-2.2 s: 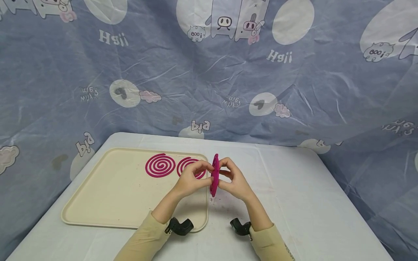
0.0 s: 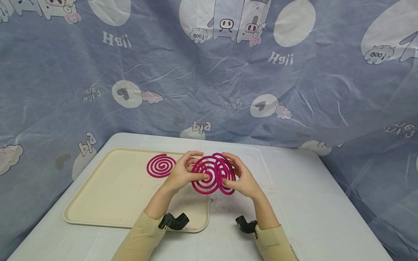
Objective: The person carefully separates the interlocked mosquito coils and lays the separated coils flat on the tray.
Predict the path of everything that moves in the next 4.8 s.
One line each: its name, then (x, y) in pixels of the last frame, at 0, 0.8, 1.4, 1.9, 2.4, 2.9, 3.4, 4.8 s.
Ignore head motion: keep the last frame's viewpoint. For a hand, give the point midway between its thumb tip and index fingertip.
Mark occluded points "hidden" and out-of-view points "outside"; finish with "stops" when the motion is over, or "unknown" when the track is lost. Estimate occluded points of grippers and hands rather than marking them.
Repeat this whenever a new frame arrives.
magenta spiral mosquito coil: (206, 175) (199, 184) (198, 175) (203, 166) (203, 182) (199, 167) (198, 177) (198, 164)
magenta spiral mosquito coil: (224, 174) (227, 182) (226, 175) (226, 165) (226, 184) (224, 169) (224, 184) (225, 166)
left hand: (209, 164) (206, 167) (204, 164) (202, 157) (205, 170) (203, 164) (205, 172) (201, 158)
right hand: (226, 167) (231, 172) (232, 166) (236, 159) (233, 170) (239, 161) (234, 170) (240, 161)

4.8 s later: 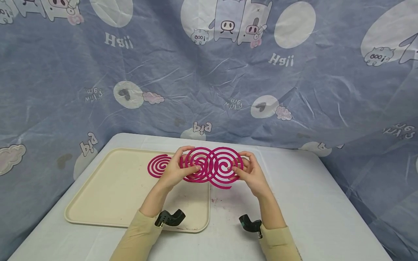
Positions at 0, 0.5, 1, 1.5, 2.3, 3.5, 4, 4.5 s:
magenta spiral mosquito coil: (225, 167) (225, 175) (228, 175) (228, 161) (227, 176) (230, 170) (238, 156) (235, 161)
left hand: (202, 158) (204, 161) (205, 161) (200, 159) (205, 162) (203, 158) (193, 151) (192, 149)
right hand: (240, 162) (236, 168) (237, 167) (242, 159) (236, 169) (239, 163) (254, 152) (255, 151)

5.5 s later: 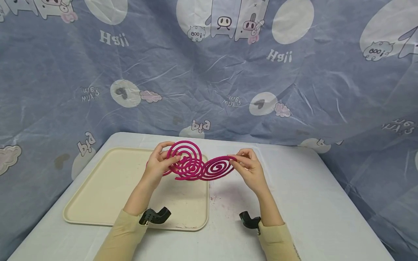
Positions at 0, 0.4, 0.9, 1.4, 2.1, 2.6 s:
magenta spiral mosquito coil: (184, 159) (176, 163) (167, 174) (158, 184) (154, 192) (154, 195)
magenta spiral mosquito coil: (217, 167) (210, 169) (201, 181) (193, 191) (191, 195) (188, 197)
left hand: (181, 149) (174, 154) (168, 163) (161, 171) (159, 181) (158, 177)
right hand: (235, 160) (231, 163) (221, 171) (211, 180) (209, 184) (210, 184)

